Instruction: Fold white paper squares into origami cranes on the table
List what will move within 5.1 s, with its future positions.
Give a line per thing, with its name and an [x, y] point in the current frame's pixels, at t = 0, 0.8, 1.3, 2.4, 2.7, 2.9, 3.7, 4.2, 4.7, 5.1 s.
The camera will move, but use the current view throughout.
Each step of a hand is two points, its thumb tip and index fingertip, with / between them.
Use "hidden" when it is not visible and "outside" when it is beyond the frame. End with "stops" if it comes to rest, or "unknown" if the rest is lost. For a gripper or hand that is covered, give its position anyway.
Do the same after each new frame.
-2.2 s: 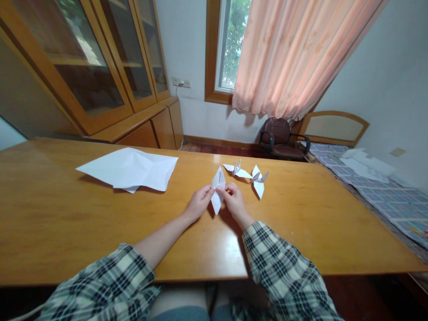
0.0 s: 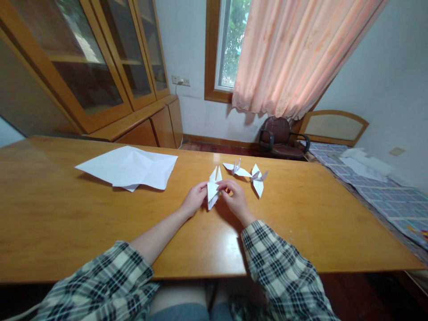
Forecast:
white origami crane: [214, 189] [214, 187] [211, 186] [217, 189] [217, 189] [218, 190] [222, 194] [221, 202] stops
left hand: [214, 186]/[216, 185] [214, 188]/[216, 185] [212, 183]/[214, 184] [216, 187]/[214, 192] [216, 189]/[214, 193] [217, 189]/[215, 194] [221, 197]/[217, 201] [212, 184]/[214, 181] [213, 188]/[210, 184] [210, 186]/[210, 185]
right hand: [222, 190]/[218, 192] [219, 193]/[210, 189] [219, 192]/[211, 188] [220, 185]/[224, 196] [218, 187]/[221, 195] [218, 187]/[218, 193] [223, 182]/[221, 188] [215, 189]/[214, 195] stops

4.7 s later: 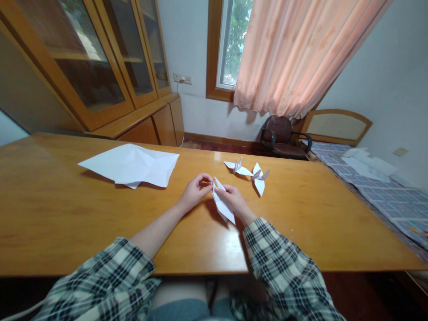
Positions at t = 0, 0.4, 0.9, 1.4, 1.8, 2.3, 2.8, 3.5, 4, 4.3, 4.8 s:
left hand: [214, 186]/[211, 182] [212, 184]/[211, 183] [212, 185]/[213, 186] [215, 188]/[218, 187] [216, 191]/[221, 188] [224, 195]/[221, 198] [212, 182]/[214, 182] [208, 181]/[212, 177] [213, 180]/[212, 176] [213, 180]/[213, 182] [209, 181]/[209, 187]
right hand: [215, 190]/[216, 196] [216, 189]/[215, 195] [216, 187]/[215, 192] [219, 185]/[216, 189] [224, 182]/[221, 184] [227, 178]/[223, 180] [220, 184]/[218, 186] [215, 188]/[215, 191] stops

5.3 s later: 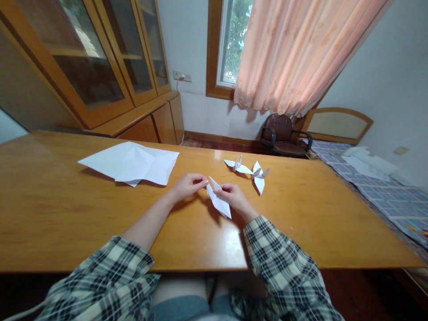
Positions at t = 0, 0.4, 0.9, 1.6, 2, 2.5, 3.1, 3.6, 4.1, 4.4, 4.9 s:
white origami crane: [219, 198] [220, 193] [220, 197] [217, 193] [216, 188] [216, 190] [218, 187] [212, 181] [216, 189] [218, 190] [219, 187]
left hand: [210, 183]/[207, 189] [217, 185]/[216, 188] [221, 194]/[214, 200] [217, 184]/[218, 182] [212, 177]/[210, 181] [215, 180]/[215, 182] [210, 174]/[210, 175] [215, 179]/[216, 180] [218, 191]/[220, 193] [216, 191]/[214, 196] [218, 188]/[215, 194]
right hand: [213, 191]/[213, 194] [218, 184]/[217, 185] [227, 178]/[225, 180] [222, 180]/[222, 183] [227, 178]/[225, 180] [220, 184]/[218, 184] [225, 181]/[223, 183] [225, 184]/[219, 181] [220, 182]/[218, 191] [221, 185]/[230, 186] [221, 183]/[220, 185]

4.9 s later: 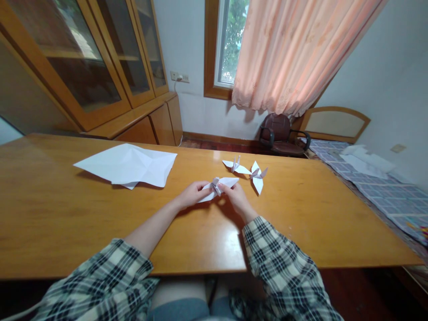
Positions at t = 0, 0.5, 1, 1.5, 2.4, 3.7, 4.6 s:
left hand: [215, 190]/[212, 195] [214, 190]/[214, 194] [214, 191]/[215, 194] [214, 189]/[218, 191] [210, 179]/[206, 190] [209, 181]/[203, 192] [206, 177]/[203, 189]
right hand: [218, 185]/[218, 186] [222, 180]/[221, 185] [222, 181]/[223, 186] [222, 182]/[223, 184] [232, 175]/[230, 180] [225, 178]/[225, 182] [233, 174]/[232, 184]

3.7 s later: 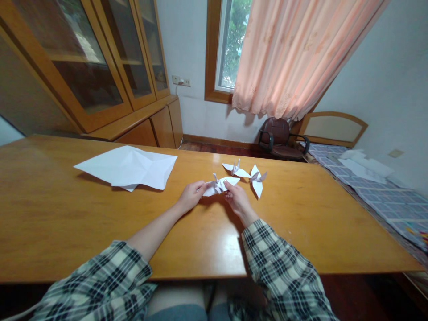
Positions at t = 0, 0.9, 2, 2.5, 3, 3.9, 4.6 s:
white origami crane: [219, 186] [222, 185] [235, 181] stops
left hand: [209, 184]/[202, 195] [206, 180]/[203, 192] [182, 319]/[211, 250] unknown
right hand: [225, 181]/[225, 185] [233, 177]/[232, 187] [246, 179]/[244, 187] [245, 183]/[245, 187] unknown

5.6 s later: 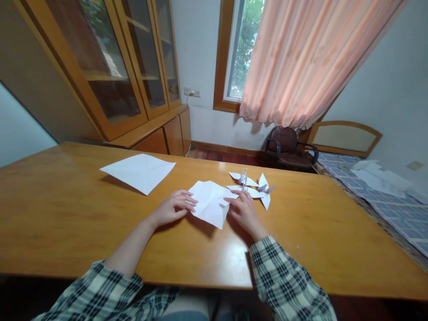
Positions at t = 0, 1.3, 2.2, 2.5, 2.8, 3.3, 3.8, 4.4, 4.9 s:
creased white paper square: [211, 202] [210, 201] [215, 205] [213, 205] [215, 209] [215, 209] [211, 204] [211, 211] [210, 210]
left hand: [190, 209]/[194, 214] [187, 204]/[189, 206] [205, 205]/[210, 196] [208, 208]/[214, 199] [207, 210]/[216, 206] [208, 214]/[215, 206] [211, 216]/[216, 206] [211, 218]/[215, 212] [215, 220]/[219, 207]
right hand: [231, 208]/[224, 200] [231, 217]/[226, 216] [230, 211]/[237, 220] [232, 210]/[238, 214] [241, 219]/[225, 210] [232, 223]/[225, 216] [229, 218]/[224, 216] [227, 206]/[231, 209] [225, 208]/[229, 207]

